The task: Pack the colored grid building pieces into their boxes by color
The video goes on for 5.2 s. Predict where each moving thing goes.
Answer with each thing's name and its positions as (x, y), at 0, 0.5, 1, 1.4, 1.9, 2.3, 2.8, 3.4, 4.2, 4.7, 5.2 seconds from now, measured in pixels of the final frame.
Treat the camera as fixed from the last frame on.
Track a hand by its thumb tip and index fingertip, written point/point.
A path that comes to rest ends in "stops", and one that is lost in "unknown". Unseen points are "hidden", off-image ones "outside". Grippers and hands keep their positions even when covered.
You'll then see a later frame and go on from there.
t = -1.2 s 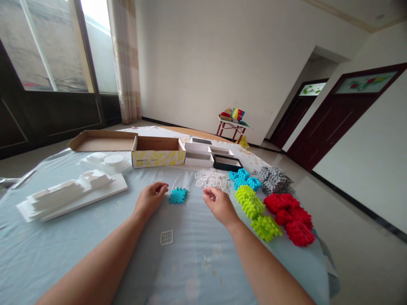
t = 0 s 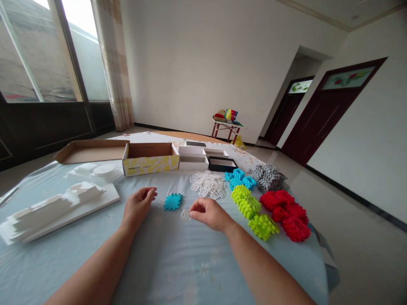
white grid piece: (186, 214) (200, 195) hidden hidden hidden hidden hidden hidden hidden hidden hidden
solid blue square piece: (173, 202) (173, 202) (171, 203) (187, 213) (193, 220) (223, 202) (258, 179) (241, 174) hidden hidden hidden
teal hollow frame piece: hidden hidden hidden (176, 200) (176, 200) (176, 200) (176, 200) (176, 200) (176, 201) (188, 207) (188, 208)
right hand: (191, 216)/(191, 215) (197, 196)/(197, 191) (172, 213)/(170, 195) (184, 225)/(187, 205) (193, 233)/(194, 213) (226, 214)/(227, 196) (259, 182)/(262, 175) (240, 176)/(244, 172) (179, 209)/(177, 202) (193, 194)/(187, 195) (186, 217)/(189, 203)

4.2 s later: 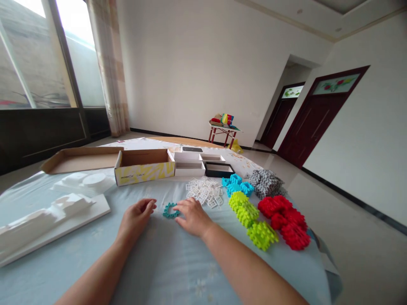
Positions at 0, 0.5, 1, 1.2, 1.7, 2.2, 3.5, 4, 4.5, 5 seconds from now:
teal hollow frame piece: (171, 211) (184, 217) (184, 219) (205, 194) (236, 179) hidden hidden hidden hidden hidden
shallow black box: (219, 169) (219, 169) (219, 169) (219, 169) (219, 169) (219, 169) (219, 169) (219, 169) (218, 168) (211, 155)
left hand: (155, 202)/(156, 202) (155, 202)/(156, 203) (155, 202)/(155, 202) (155, 203)/(155, 202) (156, 202)/(155, 202) (154, 204)/(156, 205) (180, 222)/(182, 224) (203, 199)/(205, 198) (217, 171)/(216, 167) (209, 166)/(209, 166)
right hand: (174, 221)/(172, 212) (189, 203)/(182, 205) (182, 228)/(185, 214) (204, 201)/(206, 188) (233, 183)/(236, 177) (208, 224)/(204, 217) (208, 238)/(203, 238) (208, 238)/(203, 238) unknown

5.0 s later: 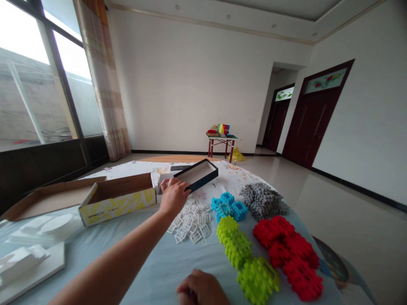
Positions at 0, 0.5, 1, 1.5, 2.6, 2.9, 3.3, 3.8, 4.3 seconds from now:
shallow black box: (194, 176) (129, 259) (129, 291) (144, 297) (149, 295) stops
left hand: (190, 191)/(190, 191) (126, 298)/(130, 289) (125, 266)/(124, 256) (118, 251)/(124, 248) outside/(130, 254) outside/(128, 253) outside/(129, 253) outside/(129, 253) outside/(128, 254)

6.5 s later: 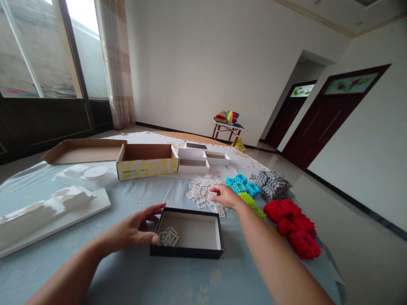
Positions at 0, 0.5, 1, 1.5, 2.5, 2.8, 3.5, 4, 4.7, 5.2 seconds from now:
bunch of white grid pieces: (212, 196) (218, 206) (220, 210) (202, 206) (168, 231) stops
bunch of white grid pieces: hidden hidden hidden hidden hidden hidden hidden (209, 194) (215, 206) (221, 209)
left hand: (156, 236)/(166, 207) (158, 234)/(166, 207) (158, 234)/(166, 207) (159, 231)/(167, 207) (152, 252)/(165, 206) (152, 246)/(166, 208) (158, 219)/(165, 209) stops
right hand: (212, 201)/(208, 195) (221, 215)/(215, 206) (222, 216)/(215, 209) (202, 211)/(198, 199) (196, 195)/(194, 188) (195, 201)/(191, 190) (204, 195)/(198, 190) (208, 198)/(204, 191) (214, 209)/(209, 203) (218, 213)/(213, 205)

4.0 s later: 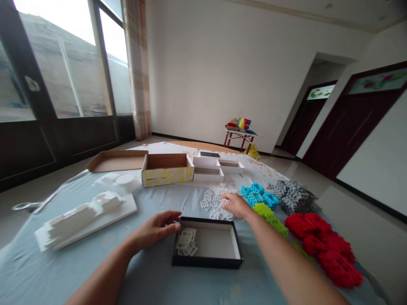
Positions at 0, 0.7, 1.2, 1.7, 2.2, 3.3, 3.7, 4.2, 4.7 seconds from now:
bunch of white grid pieces: (225, 202) (232, 215) (238, 218) (202, 230) (189, 236) hidden hidden hidden hidden
left hand: (181, 225)/(185, 216) (181, 227)/(185, 217) (183, 225)/(186, 215) (183, 226)/(186, 216) (182, 224)/(185, 215) (181, 223)/(185, 214) (178, 245)/(187, 214) (182, 226)/(188, 215) (183, 226)/(189, 216)
right hand: (225, 206)/(220, 198) (231, 218)/(225, 211) (236, 223)/(230, 213) (201, 234)/(198, 219) (225, 205)/(223, 200) (229, 203)/(226, 198) (224, 198)/(225, 195) (222, 210)/(225, 197) (224, 215)/(223, 203)

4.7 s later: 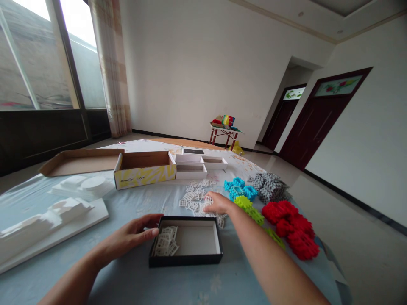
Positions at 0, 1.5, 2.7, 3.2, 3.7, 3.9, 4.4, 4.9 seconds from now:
shallow black box: (186, 241) (187, 241) (187, 240) (183, 246) (169, 252) stops
bunch of white grid pieces: (208, 202) (208, 199) (167, 245) stops
bunch of white grid pieces: hidden hidden (217, 204) (218, 210) (219, 216) (219, 219) (215, 218) (211, 223)
left hand: (159, 229)/(168, 217) (159, 229)/(167, 217) (152, 265)/(165, 213) (142, 270)/(161, 214) unknown
right hand: (205, 212)/(205, 200) (205, 208)/(201, 198) (219, 207)/(216, 199) (221, 207)/(212, 202) (218, 223)/(216, 213) (217, 229)/(216, 216) (211, 226)/(213, 218) (208, 232)/(208, 220)

